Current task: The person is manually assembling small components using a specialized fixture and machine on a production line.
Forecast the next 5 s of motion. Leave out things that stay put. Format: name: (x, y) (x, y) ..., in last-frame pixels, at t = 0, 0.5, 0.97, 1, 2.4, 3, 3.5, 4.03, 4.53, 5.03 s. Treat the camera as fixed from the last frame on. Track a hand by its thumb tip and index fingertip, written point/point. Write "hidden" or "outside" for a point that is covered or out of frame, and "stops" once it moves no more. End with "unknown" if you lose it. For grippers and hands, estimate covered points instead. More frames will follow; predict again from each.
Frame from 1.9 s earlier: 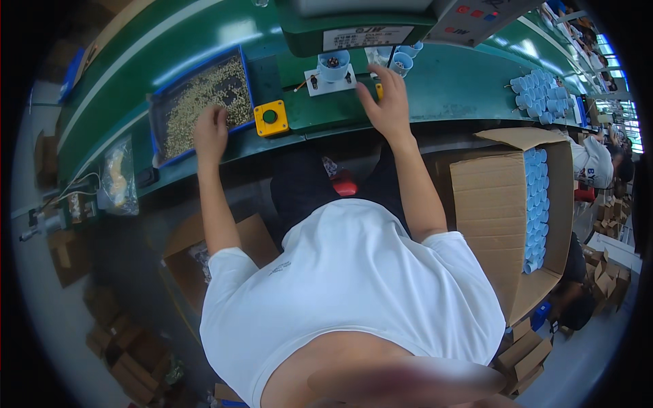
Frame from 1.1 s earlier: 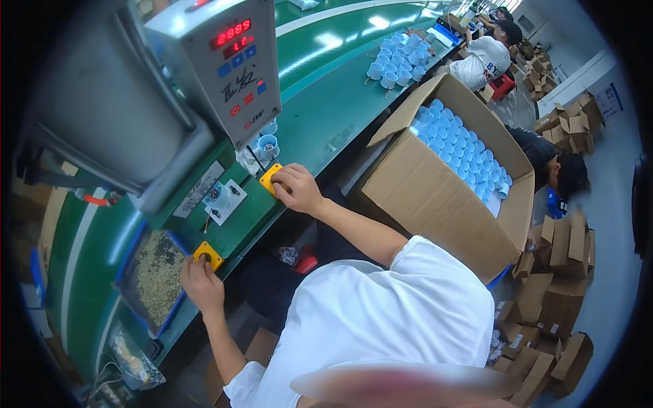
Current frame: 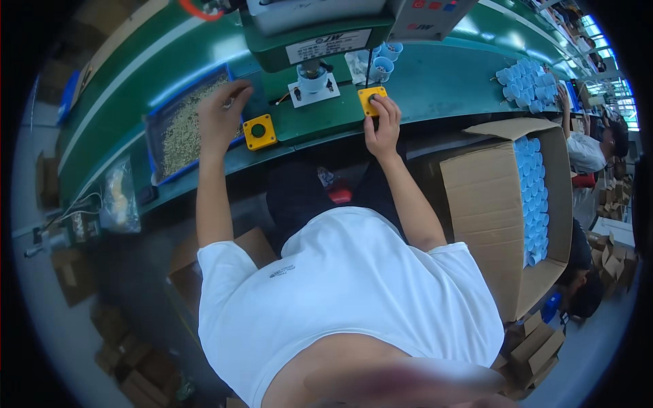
left hand: (248, 90)/(246, 81) (300, 69)/(294, 61) (313, 70)/(306, 64) (313, 70)/(306, 64) (289, 112)/(285, 106) (262, 125)/(256, 129) (263, 121)/(260, 117) (271, 107)/(268, 100) stops

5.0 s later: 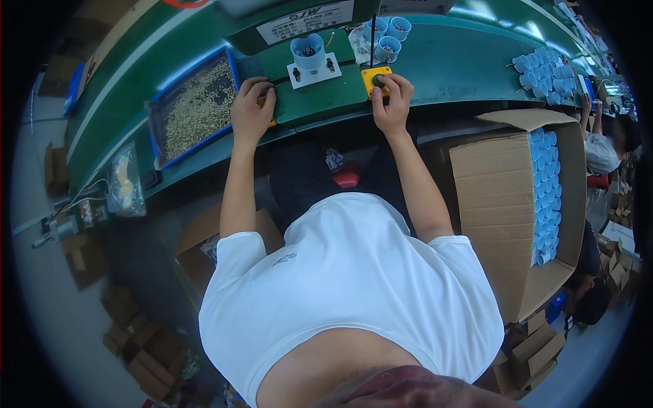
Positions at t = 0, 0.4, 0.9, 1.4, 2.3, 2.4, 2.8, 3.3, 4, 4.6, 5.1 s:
light blue plastic cup housing: (308, 52) (308, 52) (308, 52) (308, 52) (308, 52) (308, 52) (320, 48) (340, 42) (476, 8) stops
left hand: (272, 89)/(271, 86) (272, 85)/(268, 80) (274, 74)/(268, 66) (288, 64)/(283, 55) (266, 93)/(264, 90) (269, 95)/(266, 90) (223, 104)/(214, 92) (219, 104)/(213, 94) stops
right hand: (376, 88)/(380, 78) (380, 85)/(382, 75) (376, 67)/(376, 53) (386, 45)/(384, 30) (378, 77)/(376, 62) (383, 81)/(383, 65) (378, 94)/(378, 78) (307, 64)/(324, 39) (408, 60)/(420, 53) (427, 44)/(440, 38) (404, 29)/(409, 19)

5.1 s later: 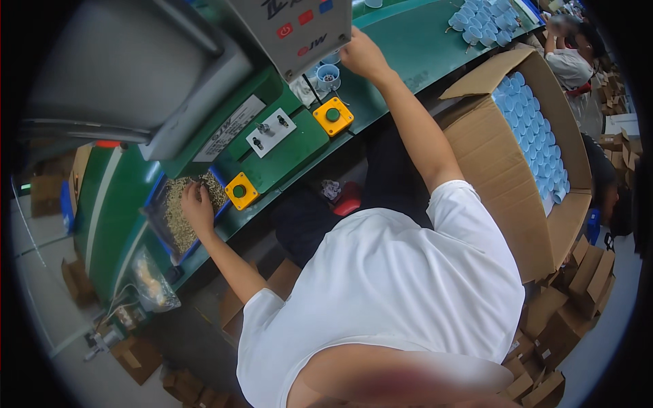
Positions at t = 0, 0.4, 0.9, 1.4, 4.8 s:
light blue plastic cup housing: (331, 56) (329, 56) (311, 87) (252, 133) (256, 128)
right hand: (335, 47)/(335, 34) (340, 57)/(343, 49) (320, 84)/(325, 78) (253, 145)/(264, 119) (257, 135)/(258, 102)

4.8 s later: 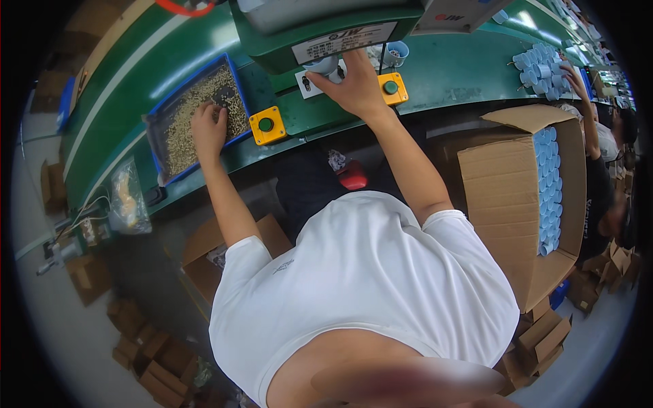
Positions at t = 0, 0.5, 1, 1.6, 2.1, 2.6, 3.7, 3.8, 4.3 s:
light blue plastic cup housing: (396, 54) (396, 54) (396, 54) (396, 54) (396, 54) (400, 50) (537, 41) (552, 43) (552, 43)
left hand: (223, 110)/(218, 109) (223, 109)/(218, 109) (223, 109)/(217, 109) (223, 109)/(218, 108) (224, 110)/(218, 111) (223, 109)/(217, 110) (223, 108)/(217, 109) (223, 114)/(218, 113) (211, 125)/(210, 120)
right hand: (312, 74)/(329, 44) (313, 74)/(328, 42) (313, 79)/(329, 46) (314, 85)/(327, 53) (376, 87)/(388, 64) (391, 52)/(400, 39) (417, 67)/(432, 55) (417, 67)/(431, 56) (401, 83)/(404, 72)

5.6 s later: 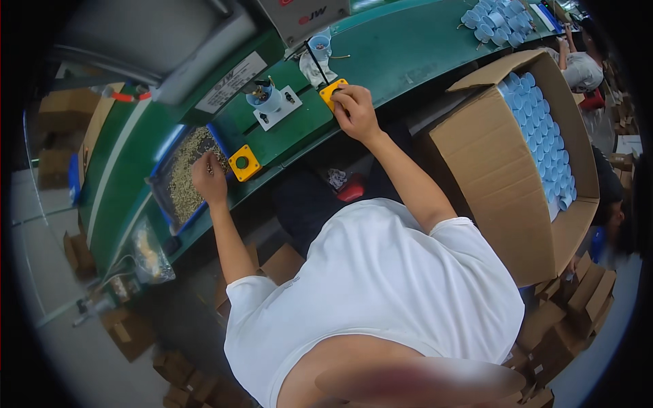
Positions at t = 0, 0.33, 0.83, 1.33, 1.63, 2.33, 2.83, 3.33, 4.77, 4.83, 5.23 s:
light blue plastic cup housing: (264, 98) (264, 98) (264, 98) (264, 98) (264, 98) (264, 98) (264, 98) (264, 98) (383, 63) (387, 63) (403, 67)
left hand: (216, 155)/(213, 153) (214, 152)/(211, 149) (209, 137)/(207, 133) (231, 102)/(225, 97) (241, 96)/(235, 93) (207, 160)/(206, 165) (208, 160)/(206, 168) (205, 160)/(206, 170) stops

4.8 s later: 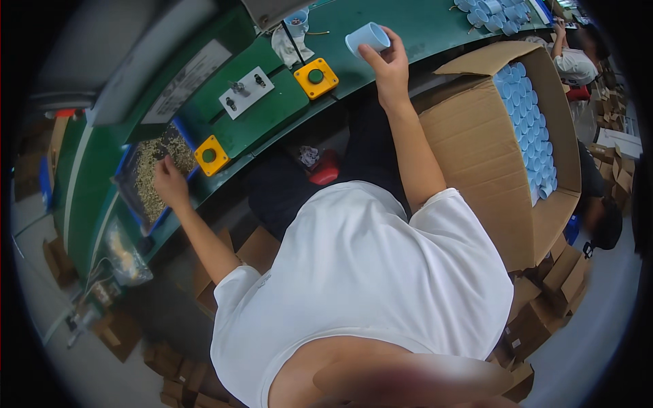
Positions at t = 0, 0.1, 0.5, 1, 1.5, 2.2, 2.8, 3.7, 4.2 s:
light blue plastic cup housing: (367, 40) (371, 41) (388, 45) (365, 55) (369, 54) hidden hidden hidden hidden
light blue plastic cup housing: (296, 20) (296, 20) (296, 20) (296, 20) (296, 20) (311, 27) (259, 67) (225, 90) (226, 86)
right hand: (355, 48)/(369, 27) (369, 46)/(377, 28) (411, 47)/(383, 37) (351, 65)/(372, 40) (360, 64)/(373, 45) (309, 33)/(307, 17) (265, 73)/(280, 41) (229, 95)/(230, 61) (236, 95)/(234, 61)

